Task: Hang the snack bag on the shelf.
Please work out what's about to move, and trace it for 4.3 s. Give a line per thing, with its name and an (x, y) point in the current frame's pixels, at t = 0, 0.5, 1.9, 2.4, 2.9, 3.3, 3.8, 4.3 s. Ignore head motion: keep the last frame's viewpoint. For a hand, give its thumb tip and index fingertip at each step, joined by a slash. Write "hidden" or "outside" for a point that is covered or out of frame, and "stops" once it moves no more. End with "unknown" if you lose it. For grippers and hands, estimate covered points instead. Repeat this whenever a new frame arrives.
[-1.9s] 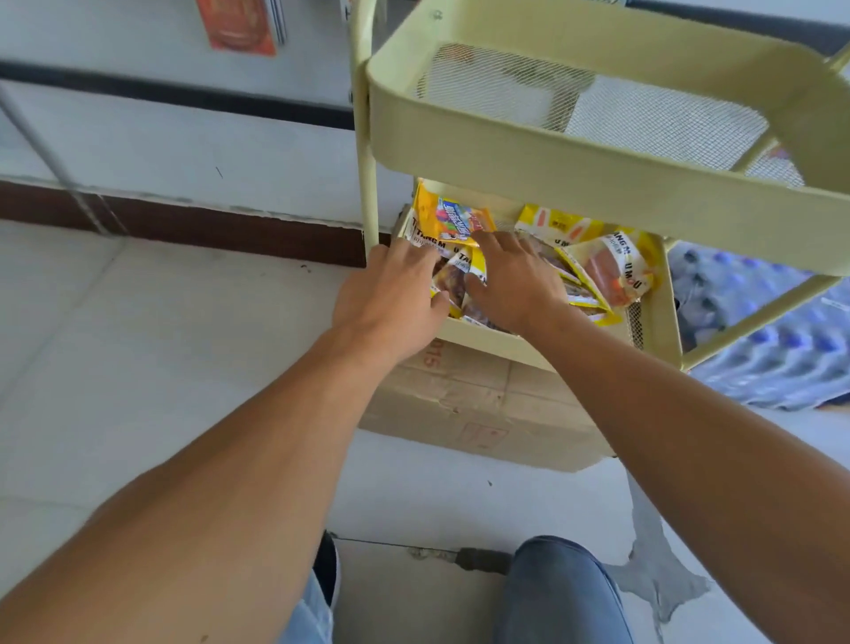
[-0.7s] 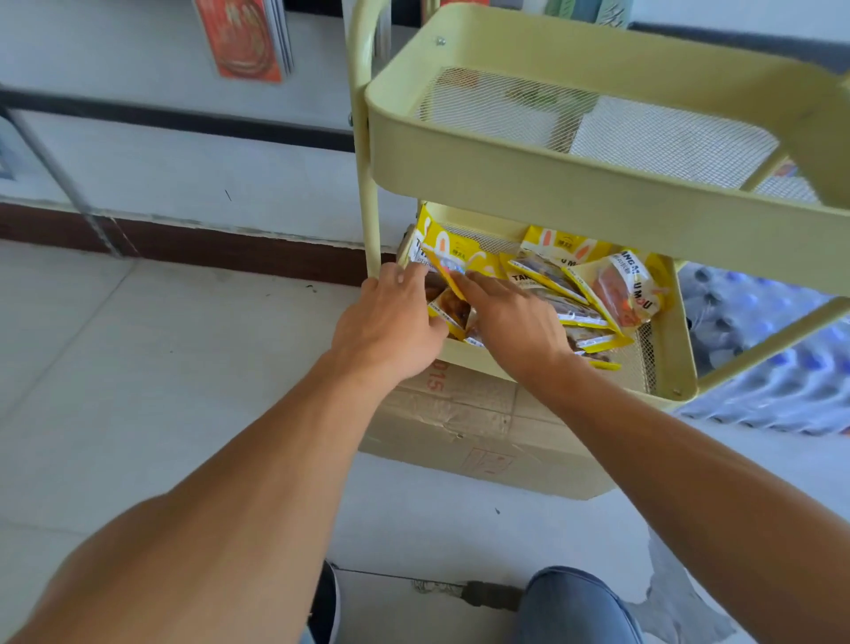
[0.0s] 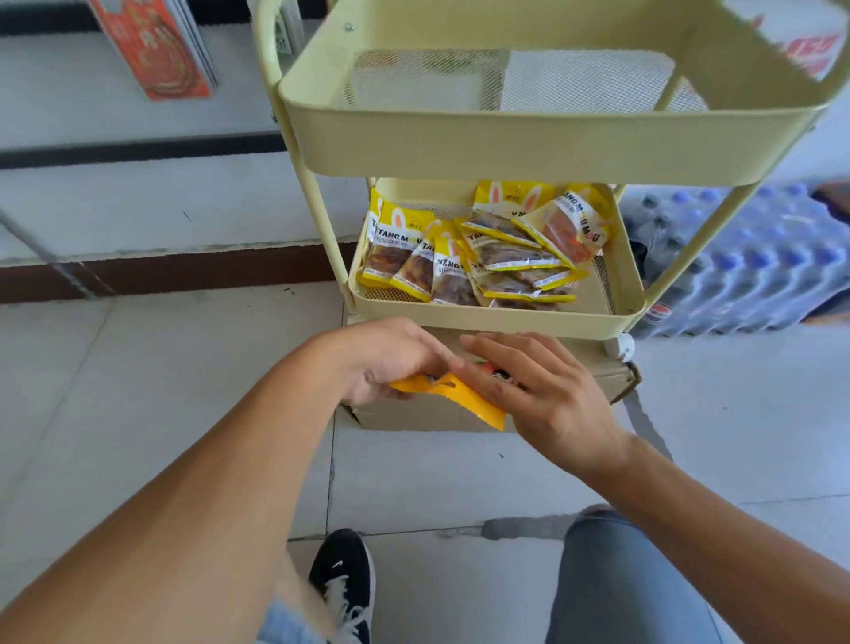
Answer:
orange candy bag: (458, 390) (546, 387) hidden hidden hidden hidden hidden hidden
left hand: (455, 369)/(464, 371) (527, 333)/(539, 353) unknown
right hand: (502, 360)/(457, 348) (585, 365)/(555, 364) unknown

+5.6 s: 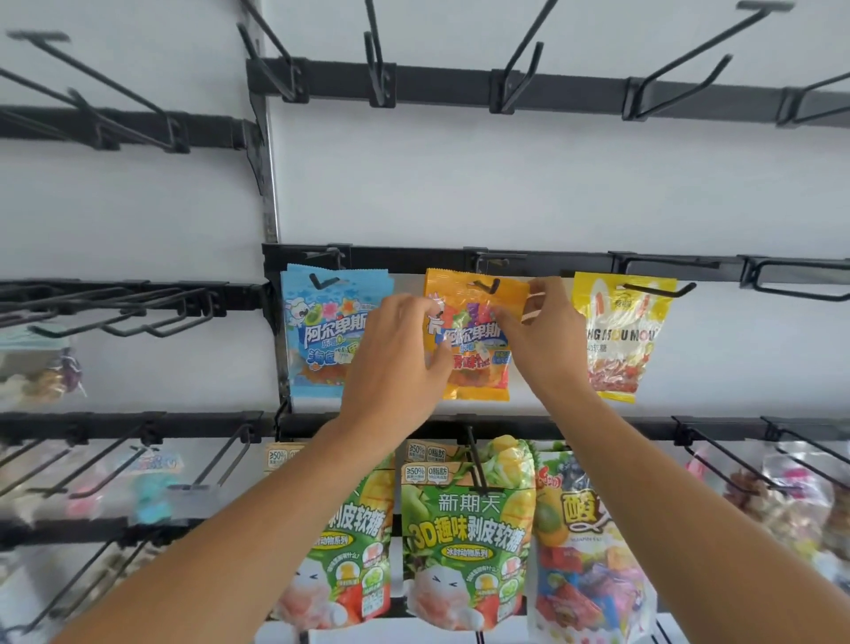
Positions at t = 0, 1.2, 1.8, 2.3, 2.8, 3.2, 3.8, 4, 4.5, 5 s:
orange candy bag: (474, 336) (438, 371) (438, 371) hidden hidden hidden hidden hidden hidden hidden
left hand: (447, 338)/(437, 307) outside outside outside outside outside outside outside outside outside
right hand: (495, 302)/(521, 287) outside outside outside outside outside outside outside outside outside

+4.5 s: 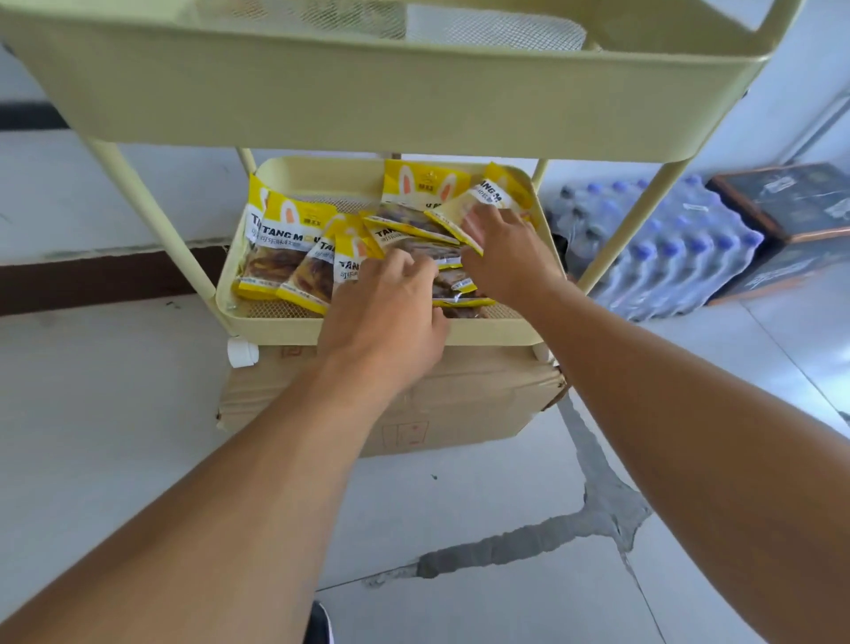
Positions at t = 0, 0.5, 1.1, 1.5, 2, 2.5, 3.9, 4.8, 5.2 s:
yellow bag of orange-red gummies: (483, 206) (480, 207) (485, 204) (486, 205) (477, 228) (467, 336) hidden hidden hidden
left hand: (435, 299)/(427, 261) (426, 293)/(421, 257) (434, 296)/(428, 261) (435, 298)/(429, 264) (435, 256)/(417, 272) (482, 325)/(473, 316) unknown
right hand: (471, 246)/(476, 204) (451, 238)/(464, 197) (485, 255)/(458, 193) (488, 242)/(454, 206) (507, 252)/(457, 230) (502, 414)/(492, 363) unknown

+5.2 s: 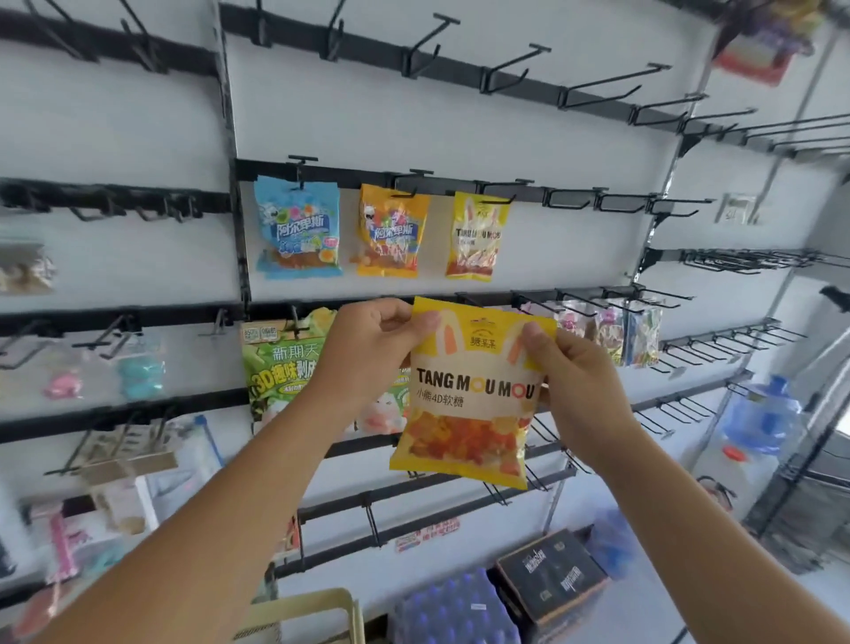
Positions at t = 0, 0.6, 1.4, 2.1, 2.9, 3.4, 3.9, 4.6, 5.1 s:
yellow bag of orange-red gummies: (473, 393) (522, 288) (518, 235) (509, 238) (485, 237) (484, 235) (491, 233) stops
left hand: (433, 313)/(436, 326) (497, 234)/(497, 245) (493, 185)/(498, 201) (483, 188)/(484, 203) (469, 190)/(460, 196) (466, 192)/(455, 190) (474, 239)/(464, 220) (460, 396)/(439, 362) (386, 636)/(351, 593)
right hand: (530, 324)/(509, 353) (556, 239)/(544, 258) (540, 191)/(542, 211) (527, 194)/(528, 211) (512, 200)/(516, 216) (509, 199)/(513, 200) (511, 246)/(509, 226) (502, 389)/(489, 352) (469, 616)/(449, 557)

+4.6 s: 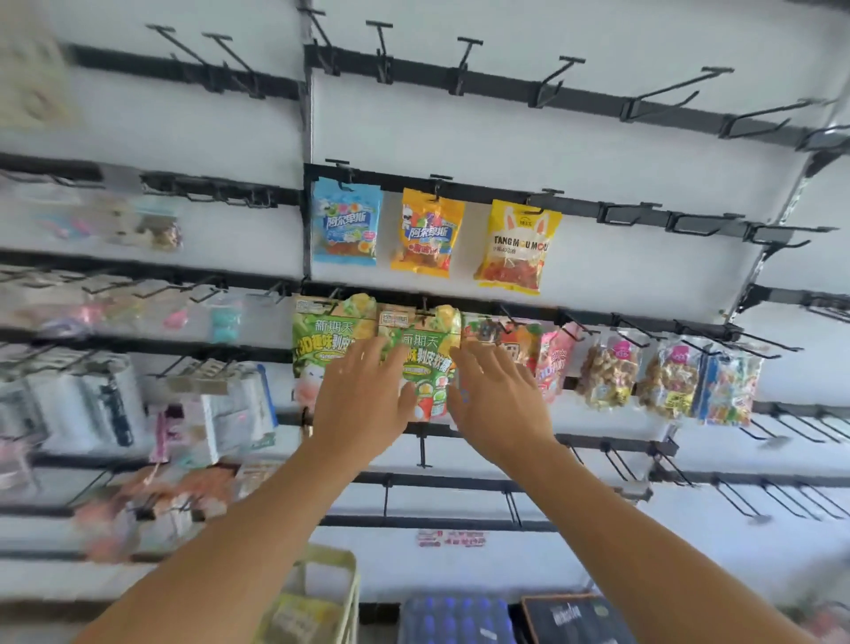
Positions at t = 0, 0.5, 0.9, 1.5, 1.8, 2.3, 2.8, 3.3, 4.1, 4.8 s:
yellow bag of cola gummies: (297, 620) (297, 620) (297, 620) (297, 620) (297, 620) (297, 620) (297, 620) (297, 620) (298, 619) outside
left hand: (408, 385)/(400, 351) (255, 555)/(248, 514) outside outside outside outside outside outside outside outside
right hand: (450, 387)/(451, 351) (343, 576)/(342, 518) outside outside outside outside outside outside outside/(274, 639) outside

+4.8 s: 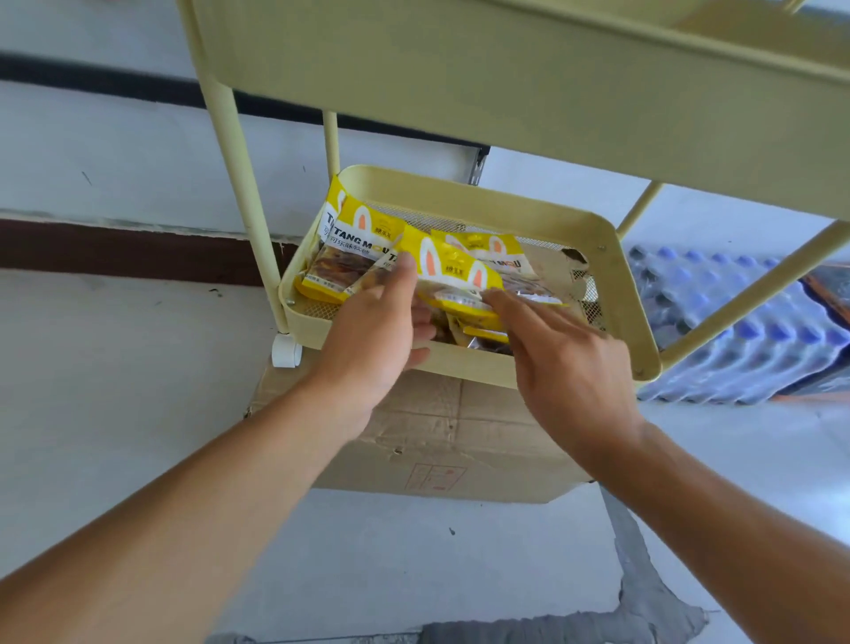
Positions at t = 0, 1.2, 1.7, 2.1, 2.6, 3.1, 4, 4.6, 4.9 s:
yellow bag of cola gummies: (452, 276) (493, 474) outside hidden hidden hidden hidden hidden hidden
left hand: (411, 251)/(435, 297) (466, 410)/(483, 414) unknown
right hand: (519, 321)/(491, 295) (538, 432)/(507, 434) outside unknown

